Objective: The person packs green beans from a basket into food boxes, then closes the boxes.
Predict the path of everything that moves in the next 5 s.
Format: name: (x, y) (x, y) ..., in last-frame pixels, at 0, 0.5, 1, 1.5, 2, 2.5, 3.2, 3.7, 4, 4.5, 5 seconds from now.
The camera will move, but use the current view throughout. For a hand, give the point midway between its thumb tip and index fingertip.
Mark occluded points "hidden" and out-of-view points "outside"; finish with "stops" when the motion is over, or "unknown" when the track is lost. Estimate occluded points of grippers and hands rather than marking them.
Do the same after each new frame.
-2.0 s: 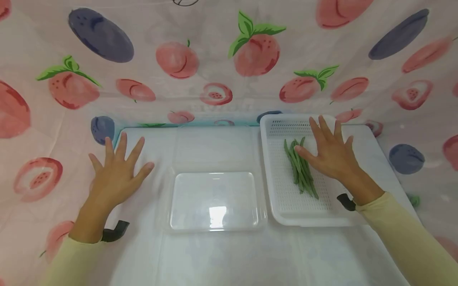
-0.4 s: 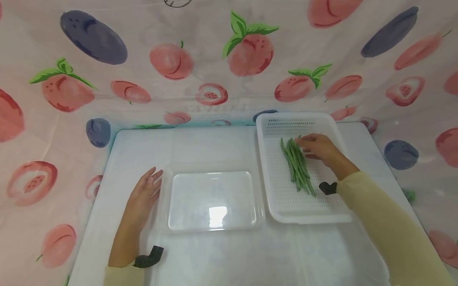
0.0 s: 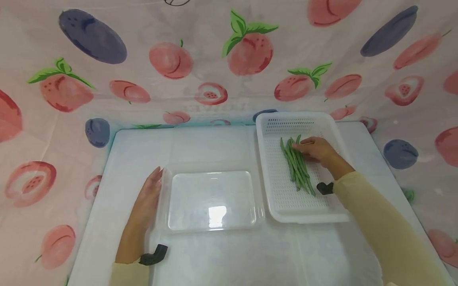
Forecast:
green bean: hidden hidden hidden hidden (302, 163) (305, 164) (302, 163) (294, 163) (287, 162) (278, 161) (267, 164)
right hand: (297, 144) (295, 149) (296, 151) (296, 150) (296, 151) (300, 146) (296, 142) (288, 145) (282, 146) (274, 148) (262, 150)

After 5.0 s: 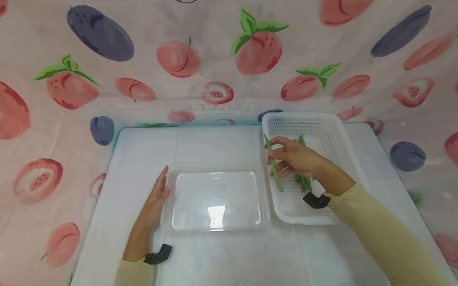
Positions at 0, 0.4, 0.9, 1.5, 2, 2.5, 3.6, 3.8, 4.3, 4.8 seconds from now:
green bean: (273, 164) (264, 168) (250, 170) (236, 174) (226, 176) (218, 176) (213, 179) (202, 195) stops
right hand: (268, 150) (257, 153) (243, 157) (229, 161) (217, 162) (209, 163) (207, 165) (208, 165) (234, 154) (262, 144)

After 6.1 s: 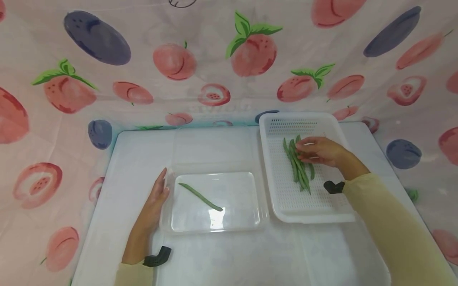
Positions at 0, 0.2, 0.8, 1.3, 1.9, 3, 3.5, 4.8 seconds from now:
green bean: hidden hidden hidden (301, 168) (300, 165) (300, 163) (291, 158) (258, 165)
right hand: (297, 146) (297, 149) (295, 155) (296, 159) (297, 157) (296, 146) (285, 143) (250, 151)

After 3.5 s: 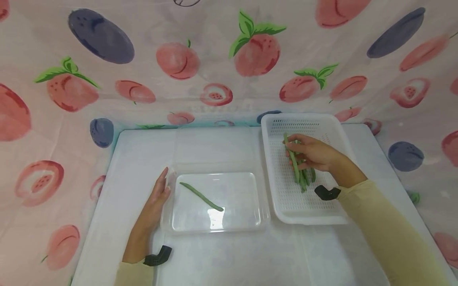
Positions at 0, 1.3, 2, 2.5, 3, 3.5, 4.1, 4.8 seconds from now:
green bean: (293, 159) (260, 165) (240, 169) (231, 170) (225, 170) (218, 171) (213, 173) (202, 194)
right hand: (287, 144) (252, 151) (231, 156) (221, 157) (215, 156) (208, 158) (204, 161) (210, 162)

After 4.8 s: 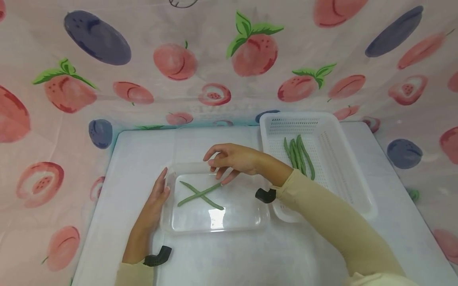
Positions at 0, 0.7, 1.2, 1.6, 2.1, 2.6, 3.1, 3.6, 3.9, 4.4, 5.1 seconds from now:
right hand: (209, 163) (248, 143) (281, 137) (297, 139) (301, 143) (303, 143) (304, 144) (299, 148) (296, 152) (298, 154) (299, 150)

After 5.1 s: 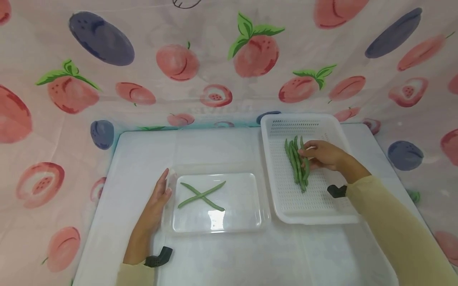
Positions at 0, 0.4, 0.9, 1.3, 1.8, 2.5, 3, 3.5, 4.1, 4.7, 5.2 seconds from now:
green bean: (306, 161) (302, 162) (289, 160) (281, 164) (265, 165) (243, 170) (231, 171) (221, 174) (213, 175) (211, 176) (204, 198)
right hand: (300, 151) (295, 151) (285, 153) (275, 157) (258, 159) (236, 164) (224, 165) (213, 169) (205, 170) stops

